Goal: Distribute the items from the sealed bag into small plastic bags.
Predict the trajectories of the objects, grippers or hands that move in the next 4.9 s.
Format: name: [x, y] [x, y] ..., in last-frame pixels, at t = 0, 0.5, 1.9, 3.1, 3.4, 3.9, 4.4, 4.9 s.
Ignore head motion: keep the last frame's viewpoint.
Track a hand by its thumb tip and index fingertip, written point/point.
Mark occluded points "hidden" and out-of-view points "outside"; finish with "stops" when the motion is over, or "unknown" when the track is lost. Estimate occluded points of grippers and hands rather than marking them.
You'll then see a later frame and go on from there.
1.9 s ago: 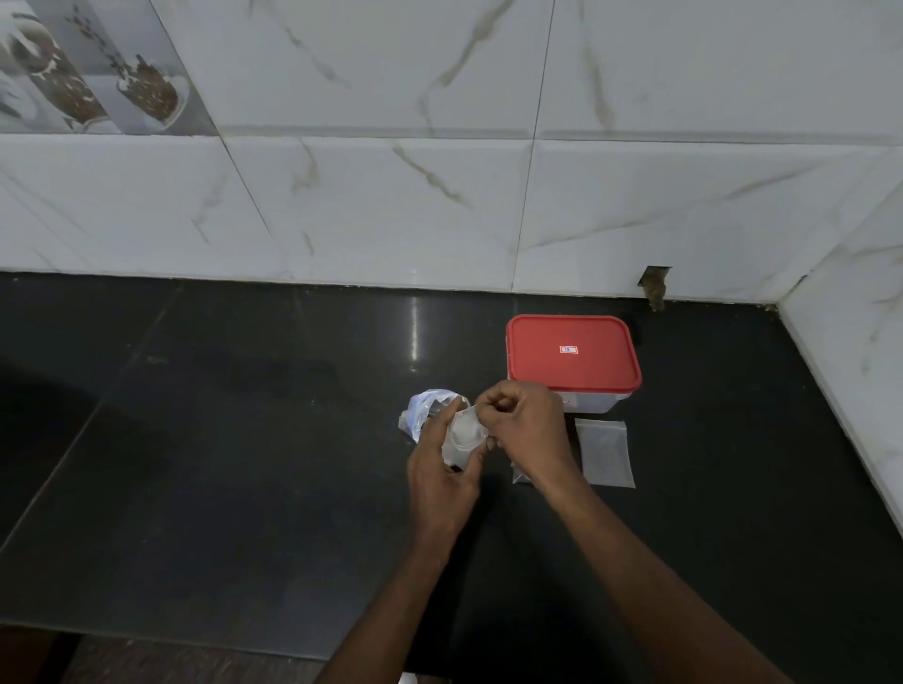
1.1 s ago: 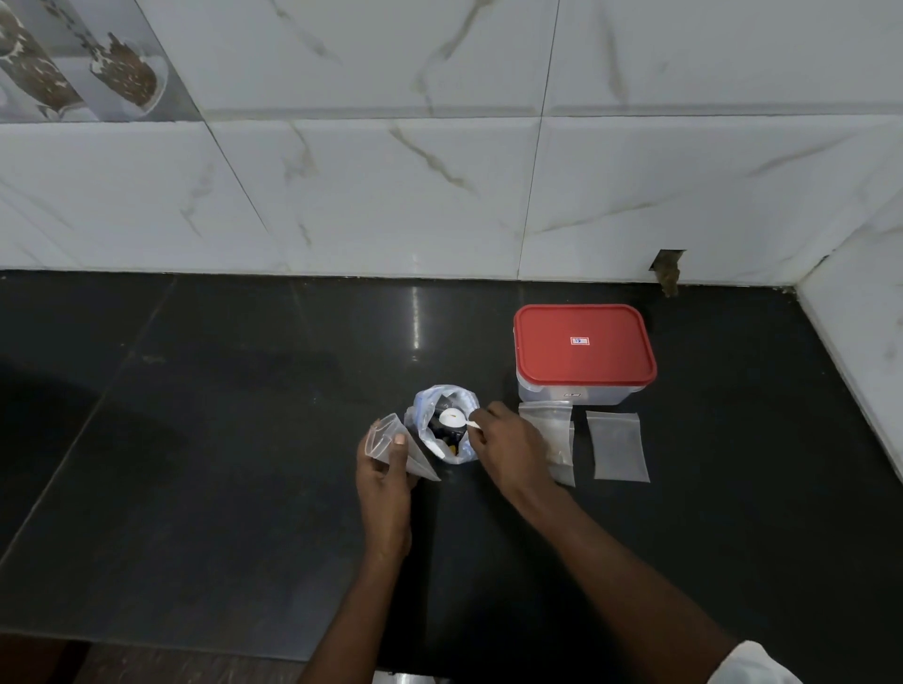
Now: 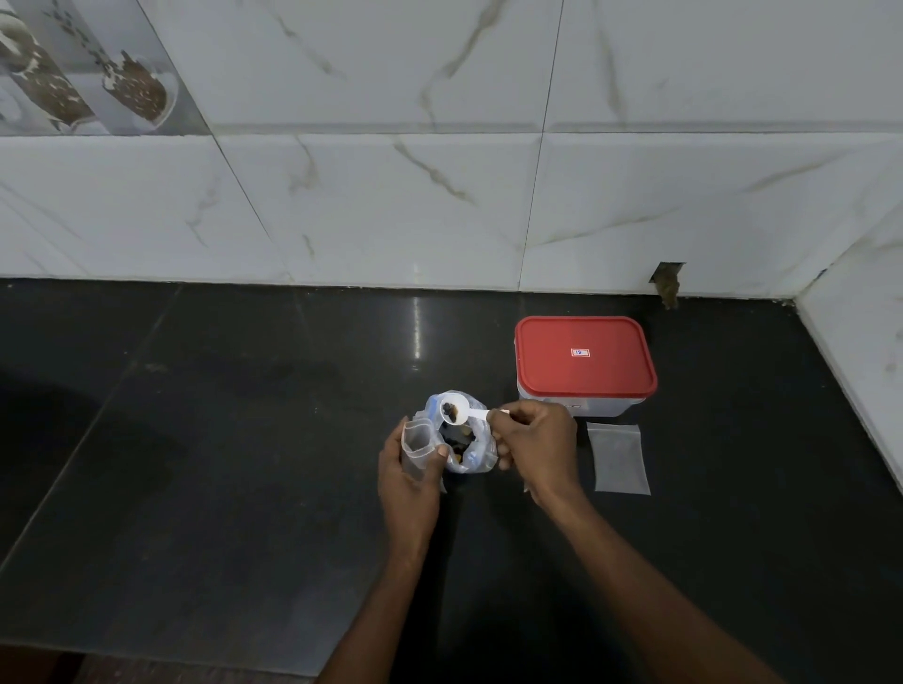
small clear zip bag: [419, 448] [424, 450] [419, 464] [401, 456] [406, 449] [405, 445] [418, 435] [417, 440]
white plastic measuring spoon: [467, 412] [440, 435] [469, 432] [466, 431] [456, 430] [469, 423] [439, 420] [479, 409]
left hand: [447, 448]/[412, 420] [451, 452]/[422, 421] [437, 458]/[431, 437] [419, 440]/[420, 437] [420, 432]/[432, 427] [421, 435]/[427, 427] [445, 436]/[429, 420] [442, 444]/[425, 425]
right hand: [493, 415]/[489, 424] [470, 457]/[466, 448] [495, 438]/[494, 449] [478, 451]/[482, 457] [461, 444]/[467, 454] [485, 428]/[484, 444] [461, 439]/[461, 443] [496, 429]/[494, 432]

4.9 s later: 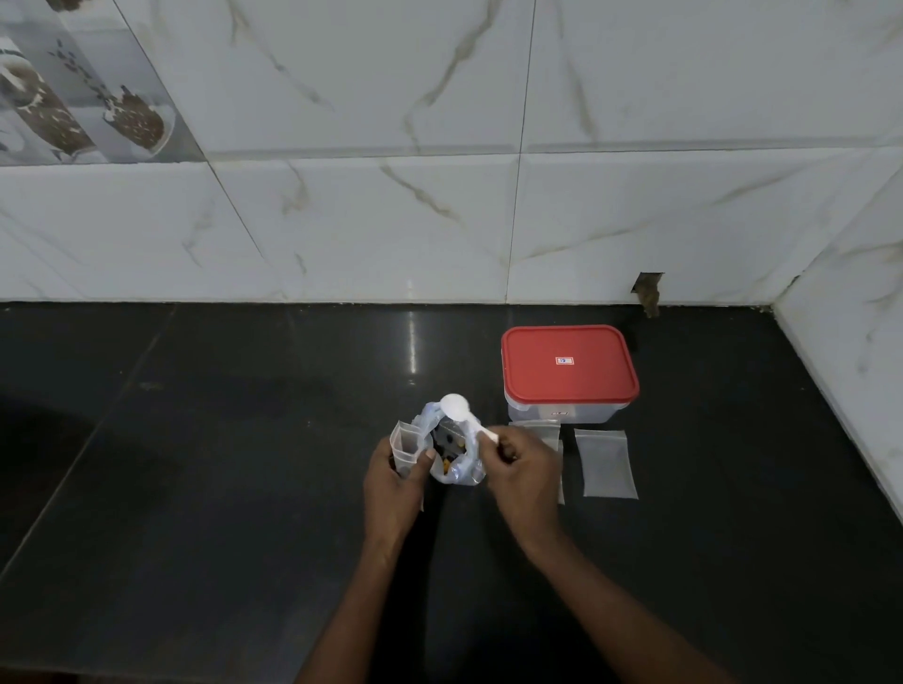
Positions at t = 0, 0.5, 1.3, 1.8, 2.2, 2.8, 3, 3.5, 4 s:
small clear zip bag: [406, 450] [433, 466] [502, 475] [535, 492] [551, 504] [558, 513] [558, 510] [543, 498] [543, 493]
white plastic measuring spoon: [466, 417] [455, 442] stops
left hand: [431, 453]/[415, 435] [456, 472]/[438, 449] [489, 478]/[492, 480] [523, 465]/[525, 464] [529, 473]/[528, 479] [527, 489]/[528, 494] [525, 488]/[530, 495] [511, 475]/[510, 483] [522, 470]/[528, 476]
right hand: [482, 436]/[480, 439] [462, 452]/[473, 425] [526, 455]/[536, 416] [539, 462]/[537, 456] [539, 466]/[536, 466] [533, 477]/[532, 475] [530, 475]/[533, 471] [529, 468]/[527, 468] [532, 462]/[529, 467]

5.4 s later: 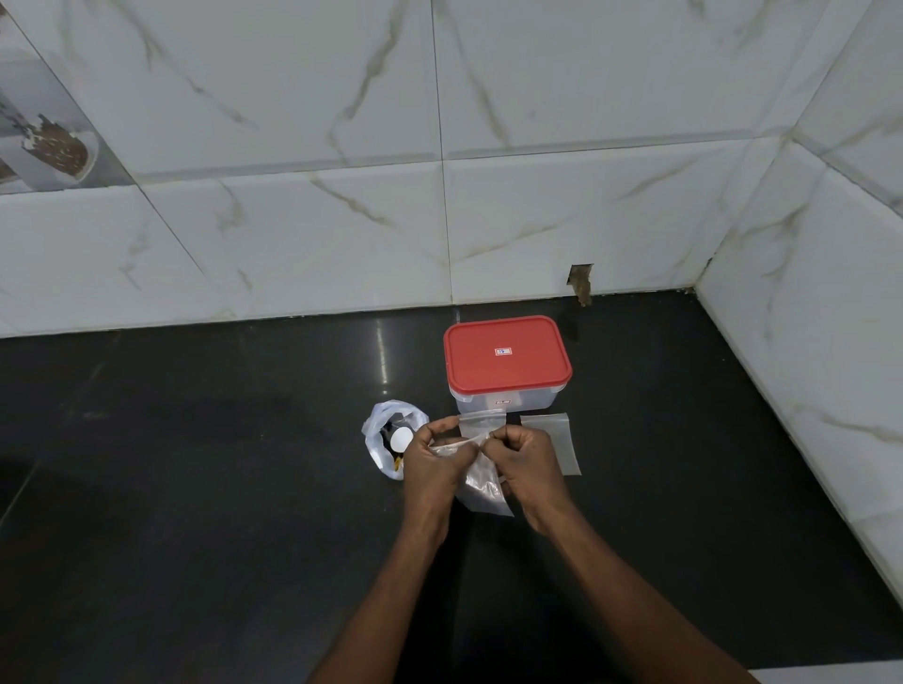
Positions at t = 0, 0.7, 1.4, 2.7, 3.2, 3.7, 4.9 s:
small clear zip bag: [480, 477] [479, 468] [486, 467] [477, 465] [497, 445] [485, 433] [456, 447]
small clear zip bag: [557, 441] [557, 441] [557, 441] [557, 441] [557, 441] [552, 430] [500, 448]
left hand: [475, 447]/[459, 421] [475, 444]/[439, 415] [468, 448]/[447, 414] [462, 460]/[459, 436] [468, 446]/[449, 420] [497, 508]/[496, 463] [481, 444]/[480, 438]
right hand: [484, 445]/[478, 453] [487, 440]/[481, 447] [480, 442]/[478, 450] [483, 452]/[483, 459] [509, 451]/[506, 459] [526, 435]/[522, 430] [506, 447]/[498, 426]

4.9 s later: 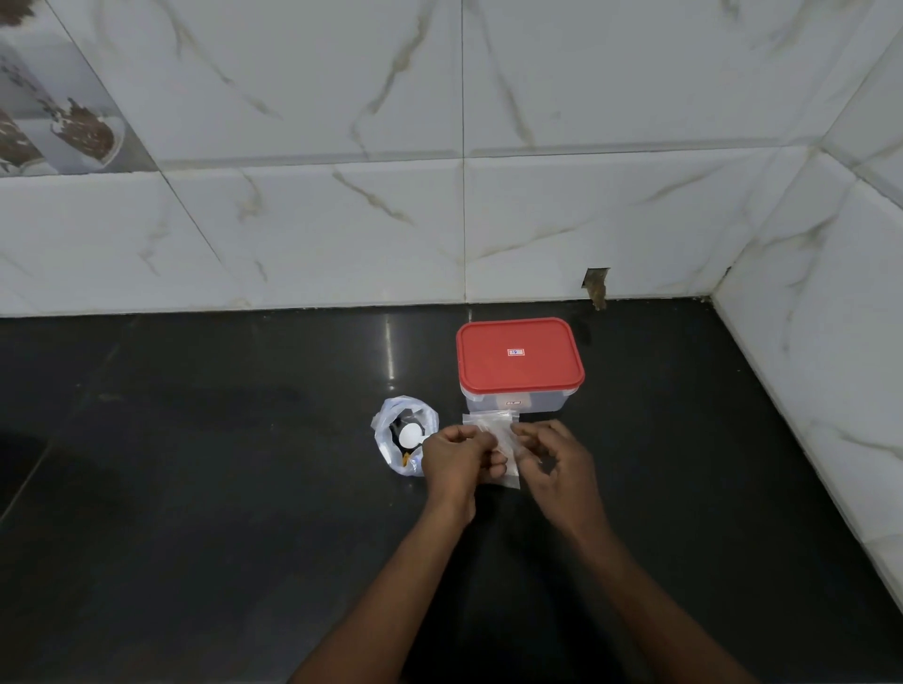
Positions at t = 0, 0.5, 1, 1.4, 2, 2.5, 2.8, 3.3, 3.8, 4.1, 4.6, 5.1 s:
small clear zip bag: [509, 448] [486, 431] [395, 418] [339, 425] [368, 466] [375, 450] [378, 446] [380, 451] [383, 442] [390, 439] [387, 440] [378, 456]
white plastic measuring spoon: [413, 437] [413, 437] [414, 436] [415, 436] [414, 438] [432, 425] [439, 415] [441, 415] [432, 402] [408, 424] [404, 426] [438, 417]
left hand: [490, 444]/[490, 438] [482, 436]/[479, 405] [422, 412]/[407, 398] [375, 422]/[361, 426] [384, 453]/[399, 463] [391, 442]/[406, 451] [402, 438]/[387, 431] [402, 453]/[393, 434] [411, 449]/[370, 418] [418, 449]/[378, 412] [415, 450]/[375, 416] [401, 464]/[366, 436]
right hand: [515, 448]/[508, 427] [514, 420]/[499, 412] [436, 391]/[436, 384] [426, 441]/[434, 451] [433, 448]/[432, 451] [449, 420]/[453, 439] [461, 417]/[465, 433] [466, 415]/[463, 427] [463, 404]/[458, 417] [429, 429]/[434, 439] [435, 443]/[430, 438] [457, 426]/[456, 435]

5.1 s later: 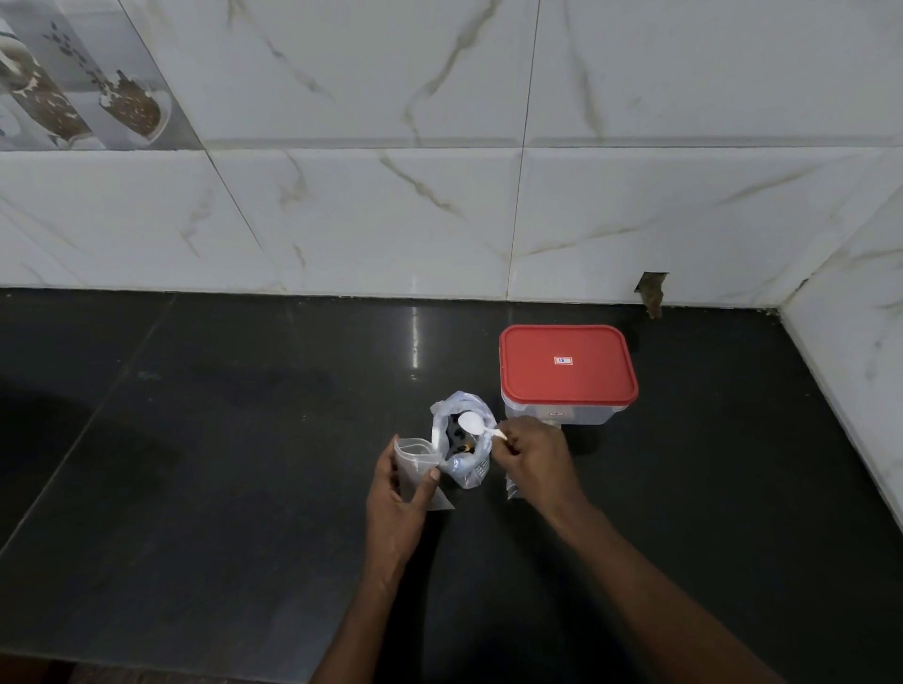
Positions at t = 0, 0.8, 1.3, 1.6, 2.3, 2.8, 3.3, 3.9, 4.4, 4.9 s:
small clear zip bag: [419, 470] [458, 483] [454, 473] [451, 471] [455, 465] [445, 473] [444, 474] [442, 466] [456, 480] [469, 463]
white plastic measuring spoon: [480, 427] [486, 446] [498, 428] [472, 438] [470, 445] [482, 427] [464, 428] [475, 434] [481, 423] [492, 446]
left hand: [437, 472]/[401, 438] [462, 481]/[450, 458] [475, 476]/[438, 444] [474, 472]/[434, 439] [473, 471]/[435, 435] [454, 472]/[437, 449] [447, 463]/[443, 445] [445, 449]/[444, 436] [455, 466]/[455, 452] [470, 453]/[469, 435]
right hand: [499, 437]/[498, 448] [497, 435]/[505, 456] [529, 428]/[528, 442] [502, 443]/[500, 454] [500, 467]/[497, 468] [495, 468]/[494, 459] [490, 455]/[487, 451] [497, 435]/[489, 429] [495, 438]/[493, 429] [502, 435]/[511, 454]

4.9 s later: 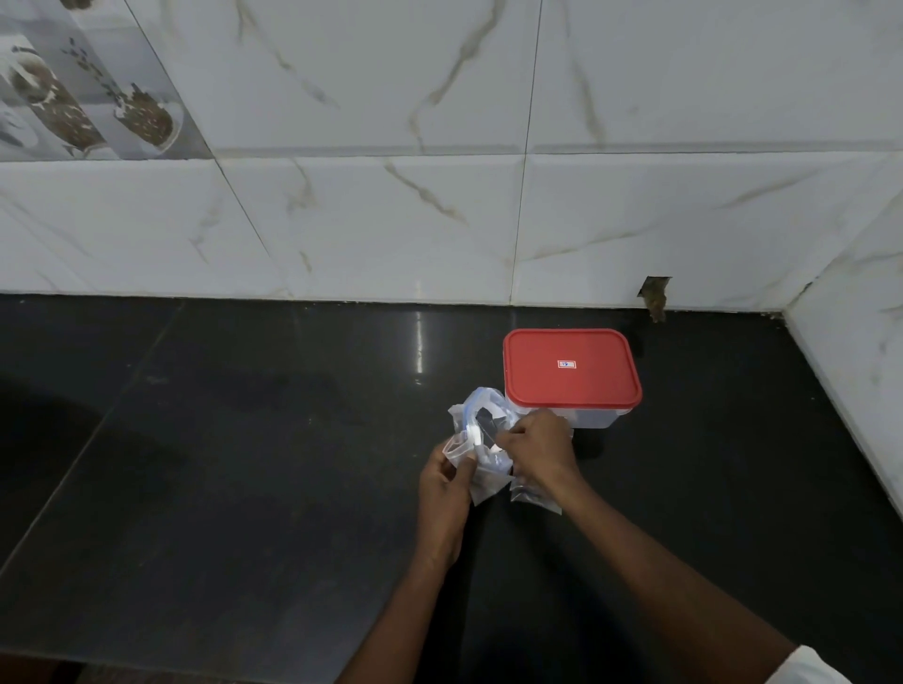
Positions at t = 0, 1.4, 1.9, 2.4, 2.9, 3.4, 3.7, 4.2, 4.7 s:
small clear zip bag: [473, 465] [443, 465] [436, 471] [431, 452] [439, 450] [445, 458] [449, 468] [439, 466] [439, 467]
white plastic measuring spoon: [495, 448] [485, 449] [486, 434] [494, 449] [495, 452] [502, 432] [471, 430] [451, 471] [507, 430]
left hand: [474, 456]/[472, 438] [450, 455]/[444, 437] [439, 458]/[439, 442] [446, 447]/[441, 429] [452, 446]/[446, 427] [461, 454]/[447, 433] [466, 465]/[449, 440] [456, 472]/[437, 441] [458, 477]/[433, 440]
right hand: [505, 437]/[514, 457] [507, 444]/[506, 462] [499, 444]/[499, 449] [501, 447]/[507, 455] [517, 438]/[523, 454] [536, 426]/[536, 441] [503, 428]/[500, 446] [483, 502]/[479, 486] [529, 455]/[528, 463]

